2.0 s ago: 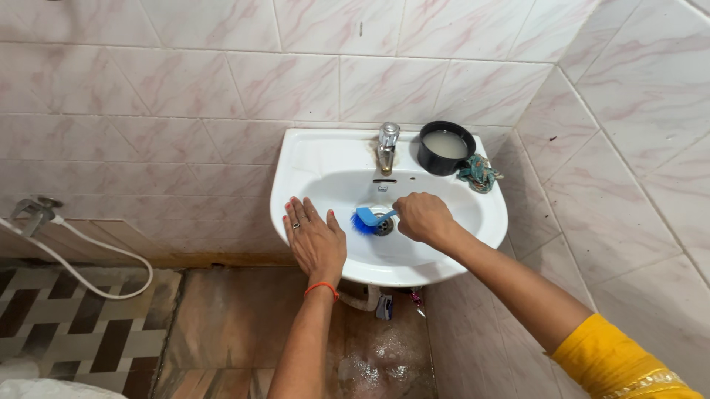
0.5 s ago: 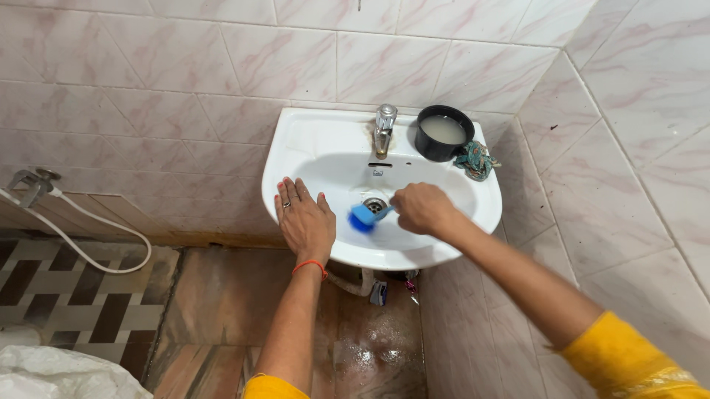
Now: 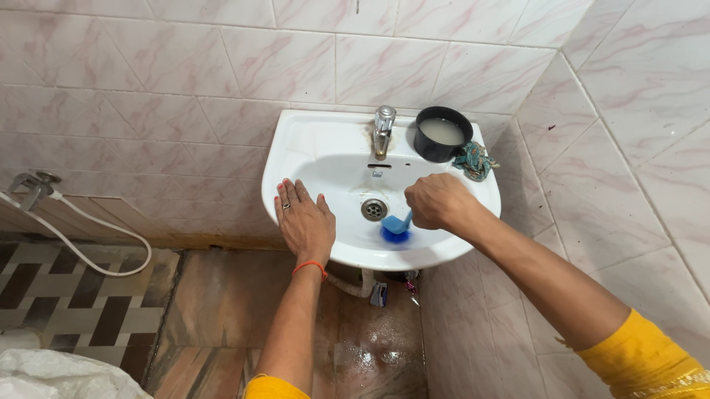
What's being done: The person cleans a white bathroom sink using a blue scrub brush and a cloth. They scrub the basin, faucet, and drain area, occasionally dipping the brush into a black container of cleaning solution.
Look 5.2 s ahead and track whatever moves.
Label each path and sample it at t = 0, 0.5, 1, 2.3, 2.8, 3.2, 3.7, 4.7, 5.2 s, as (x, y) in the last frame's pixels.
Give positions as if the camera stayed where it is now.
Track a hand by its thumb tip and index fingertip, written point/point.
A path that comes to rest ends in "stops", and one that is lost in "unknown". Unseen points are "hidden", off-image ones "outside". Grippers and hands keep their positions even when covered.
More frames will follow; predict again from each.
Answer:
blue scrub brush: (401, 224) (397, 223) (361, 215) (399, 216) (397, 211) (379, 224) (370, 212) (417, 210) (397, 222)
right hand: (424, 207)/(423, 210) (422, 212)/(417, 210) (399, 207)/(397, 209) (425, 201)/(426, 203) (424, 205)/(424, 209) (415, 206)/(405, 206) (407, 201)/(397, 199) (441, 194)/(444, 192) (424, 203)/(423, 200)

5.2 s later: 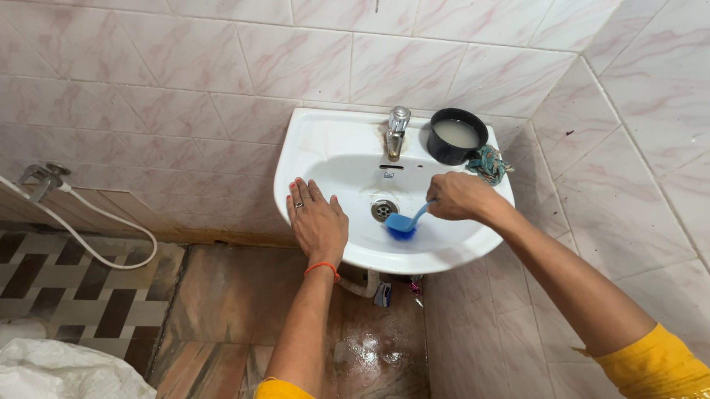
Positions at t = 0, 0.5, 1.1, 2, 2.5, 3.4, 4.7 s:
blue scrub brush: (407, 224) (387, 212) (397, 202) (420, 208) (427, 223) (449, 216) (473, 225)
left hand: (332, 198)/(308, 181) (331, 197)/(306, 181) (332, 197)/(307, 181) (331, 196)/(305, 179) (363, 212)/(318, 189) (389, 221)/(348, 194) (388, 216)/(349, 192)
right hand: (436, 206)/(434, 202) (417, 206)/(415, 199) (430, 205)/(424, 197) (447, 209)/(445, 204) (455, 202)/(451, 201) (469, 187)/(471, 187) (524, 196)/(506, 189)

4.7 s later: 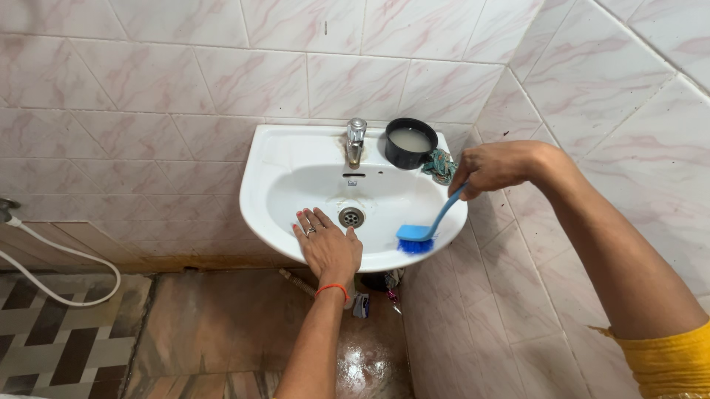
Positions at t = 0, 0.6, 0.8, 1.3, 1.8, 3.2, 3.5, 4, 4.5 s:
blue scrub brush: (428, 231) (398, 243) (409, 237) (425, 129) (434, 125) (447, 223) (440, 226) (455, 209) (457, 203)
left hand: (351, 229)/(311, 209) (346, 216)/(313, 204) (346, 217)/(313, 205) (347, 219)/(312, 205) (347, 221)/(314, 206) (355, 212)/(321, 201) (375, 228)/(335, 198) (399, 237)/(363, 205) (403, 236)/(361, 204)
right hand: (469, 200)/(454, 194) (442, 218)/(423, 211) (456, 210)/(437, 202) (456, 131)/(456, 123) (480, 132)/(481, 119) (501, 220)/(486, 209) (493, 225)/(481, 215) (492, 214)/(487, 206) (484, 205)/(486, 198)

